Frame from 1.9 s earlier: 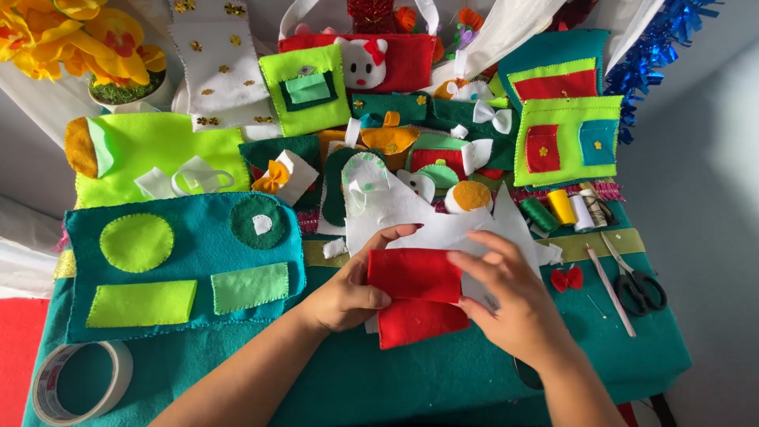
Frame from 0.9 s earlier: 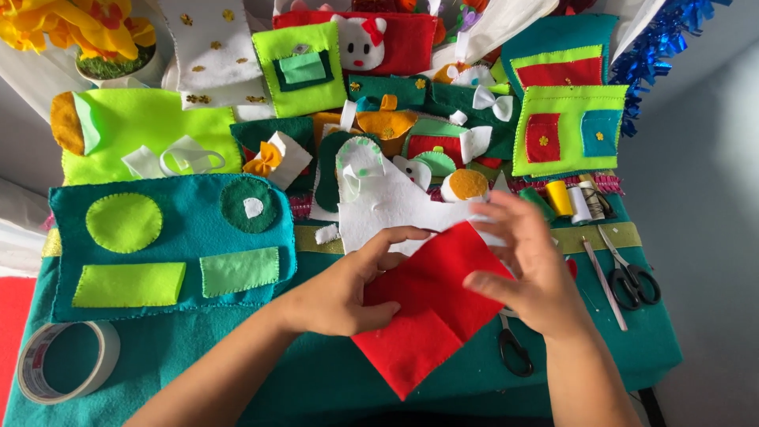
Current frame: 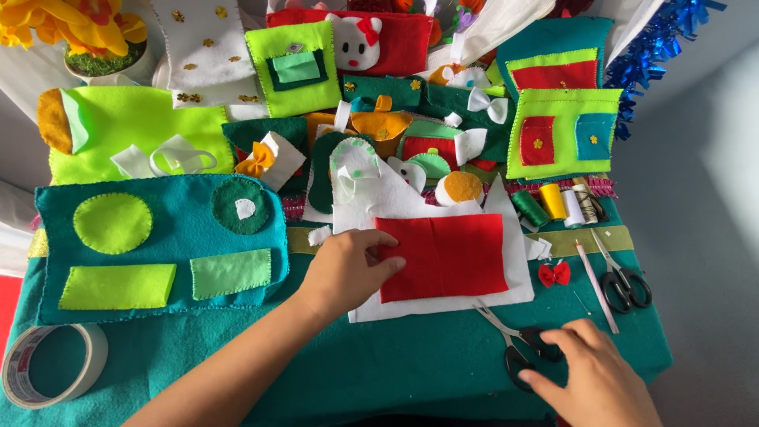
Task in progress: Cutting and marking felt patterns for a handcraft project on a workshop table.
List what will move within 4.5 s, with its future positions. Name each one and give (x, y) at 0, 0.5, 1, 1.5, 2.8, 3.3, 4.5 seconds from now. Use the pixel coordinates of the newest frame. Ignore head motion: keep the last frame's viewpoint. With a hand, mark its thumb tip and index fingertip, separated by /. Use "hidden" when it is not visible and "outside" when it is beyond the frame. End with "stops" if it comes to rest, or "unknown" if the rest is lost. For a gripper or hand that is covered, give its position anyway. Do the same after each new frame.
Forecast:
red stitched felt pouch: (440, 256) (409, 222) (392, 245) (381, 240) (400, 251) (394, 252) (393, 252)
black-handled scissors: (514, 338) (540, 336) (448, 335) (436, 323) (447, 344) (440, 335) (442, 335)
left hand: (401, 263)/(396, 244) (394, 261)/(393, 220) (386, 287)/(399, 251) (387, 292)/(388, 245) (395, 302)/(378, 222) stops
right hand: (524, 374)/(541, 339) (529, 359)/(531, 339) (457, 354)/(417, 348) (432, 345)/(410, 333) (459, 367)/(419, 360) (438, 358)/(422, 355) (431, 359)/(434, 360)

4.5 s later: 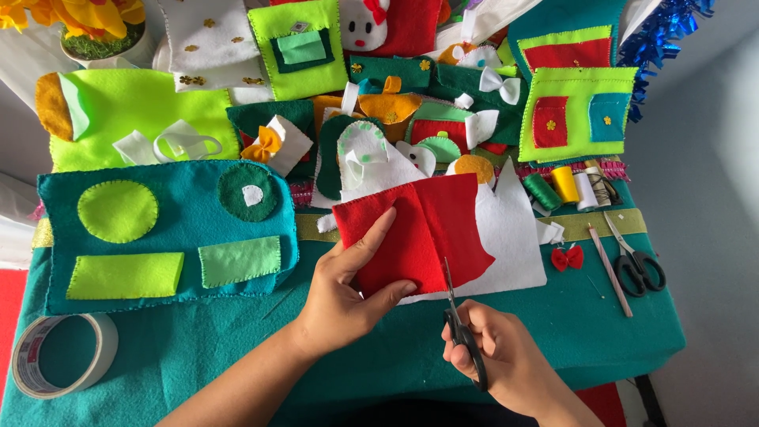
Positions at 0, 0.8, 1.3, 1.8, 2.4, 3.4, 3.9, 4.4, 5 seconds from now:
red stitched felt pouch: (409, 235) (409, 236) (409, 244) (407, 242) (414, 253) (416, 258) (417, 257) (413, 264) (413, 266)
black-handled scissors: (457, 319) (456, 315) (458, 314) (456, 310) (460, 310) (460, 304) (460, 302) (465, 302) (464, 291)
left hand: (412, 286)/(392, 210) (412, 286)/(392, 210) (418, 295)/(400, 218) (417, 293)/(400, 216) (423, 302)/(410, 224) (424, 307)/(416, 230) (424, 307)/(413, 228) (426, 311)/(420, 235) (429, 314)/(419, 234)
right hand: (447, 343)/(449, 345) (444, 343)/(457, 344) (451, 338)/(446, 339) (446, 335)/(472, 343) (457, 332)/(443, 333) (454, 329)/(450, 326) (448, 330)/(449, 321) (462, 325)/(451, 346) (456, 316)/(447, 325)

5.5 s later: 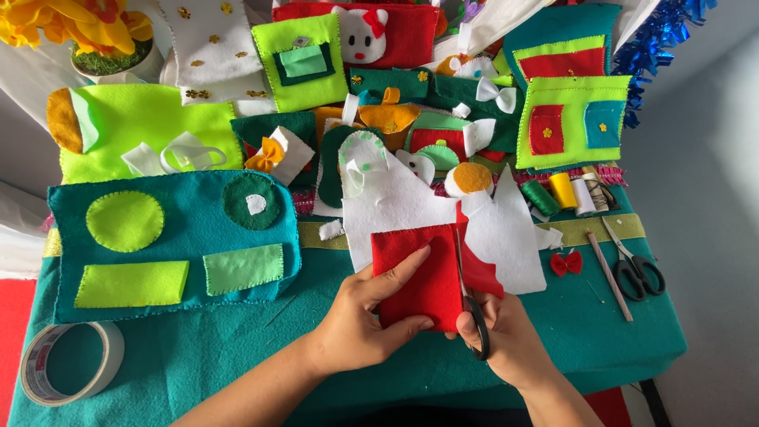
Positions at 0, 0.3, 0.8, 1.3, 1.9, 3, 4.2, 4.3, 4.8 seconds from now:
red stitched felt pouch: (419, 279) (419, 279) (421, 283) (418, 281) (392, 251) (414, 237) (397, 227) stops
black-handled scissors: (466, 292) (467, 291) (469, 289) (465, 283) (524, 275) (432, 338) stops
left hand: (433, 325)/(427, 247) (433, 324)/(427, 248) (434, 328)/(432, 251) (432, 325)/(429, 249) (409, 285)/(407, 232) (396, 274)/(403, 218) (373, 247)/(362, 200) (388, 255)/(385, 210) (412, 287)/(420, 260)
right hand: (458, 315)/(441, 315) (456, 313)/(452, 320) (456, 307)/(468, 326) (449, 303)/(442, 302) (508, 298)/(534, 311) (442, 265)/(451, 226) (521, 224)/(539, 217) (519, 224)/(539, 216) (522, 232)/(542, 216)

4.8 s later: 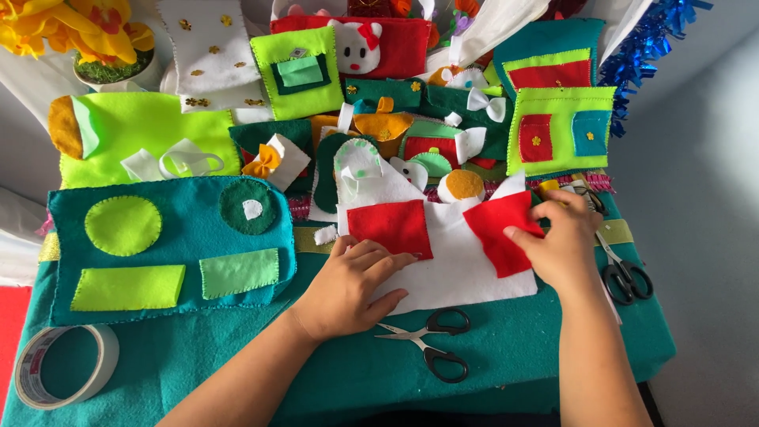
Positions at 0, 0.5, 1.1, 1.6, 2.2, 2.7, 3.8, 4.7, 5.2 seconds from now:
red stitched felt pouch: (389, 231) (389, 231) (389, 234) (391, 232) (296, 230) stops
red felt offcut: (503, 234) (516, 233) (468, 254) (468, 250) (408, 264) (431, 257) (415, 258) (405, 260) (407, 258)
left hand: (403, 290)/(411, 263) (400, 278)/(398, 235) (366, 250)/(348, 209) (357, 241)/(369, 222) (332, 267)/(326, 246) (393, 301)/(391, 265) (404, 287)/(405, 240) (369, 286)/(378, 257) (395, 291)/(394, 267)
right hand: (511, 236)/(531, 221) (543, 218)/(553, 211) (528, 229)/(522, 251) (486, 254)/(475, 235) (419, 274)/(412, 233) (451, 265)/(447, 247) (454, 273)/(469, 201) (426, 279)/(414, 257) (424, 273)/(426, 246)

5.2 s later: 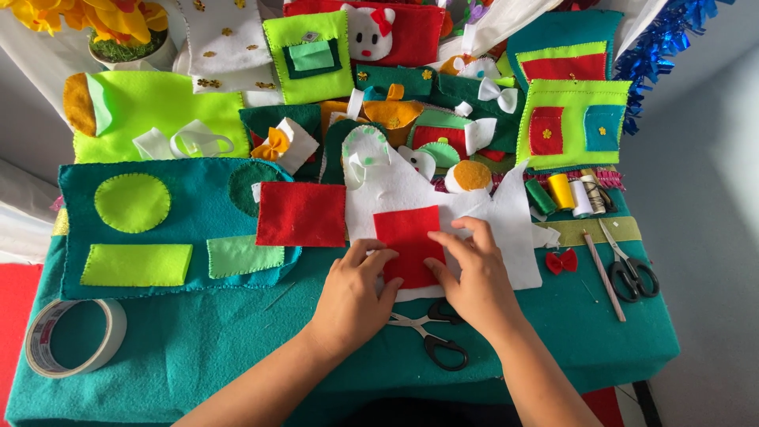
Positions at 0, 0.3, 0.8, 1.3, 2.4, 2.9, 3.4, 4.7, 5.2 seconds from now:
pale pink pencil: (604, 275) (604, 275) (604, 275) (604, 275) (594, 276) (441, 340) (434, 346) (438, 332) (498, 303)
left hand: (398, 278)/(397, 255) (399, 278)/(395, 252) (403, 262)/(408, 237) (446, 282)/(474, 254) (399, 271)/(432, 260) (438, 283)/(476, 255) (460, 278)/(496, 253) (439, 259)/(459, 244) (390, 285)/(419, 294)
right hand: (427, 262)/(430, 235) (428, 265)/(425, 244) (441, 266)/(443, 238) (675, 245)/(676, 242) (591, 269)/(571, 249) (423, 334)/(417, 333) (416, 336)/(424, 337) (417, 321)/(421, 323) (478, 300)/(471, 296)

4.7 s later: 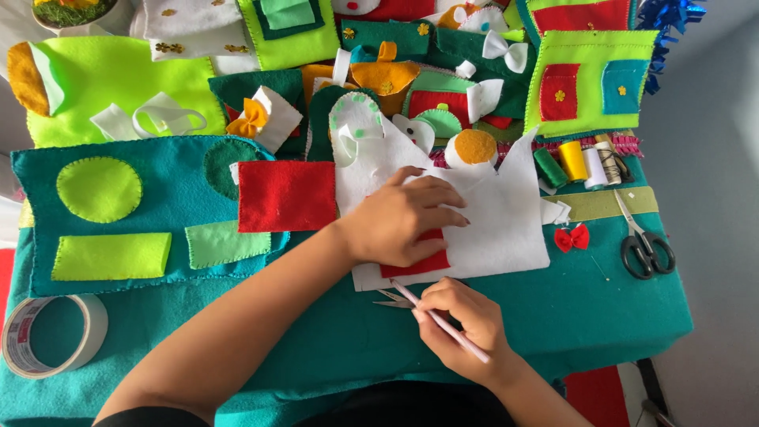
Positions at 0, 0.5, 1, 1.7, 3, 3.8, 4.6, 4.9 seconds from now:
pale pink pencil: (440, 320) (505, 288) (536, 274) (449, 312) (476, 305) (549, 294) (433, 274) (424, 275)
left hand: (440, 240)/(462, 223) (387, 270)/(419, 278) (386, 264)/(444, 272) (383, 253)/(450, 274) (382, 255)/(455, 278) (391, 250)/(478, 255) (462, 248)/(487, 206) (456, 240)/(479, 211)
right hand: (417, 311)/(421, 312) (483, 286)/(476, 282) (511, 269)/(502, 263) (433, 309)/(423, 302) (458, 297)/(451, 291) (533, 283)/(516, 278) (414, 273)/(414, 275) (400, 274)/(399, 277)

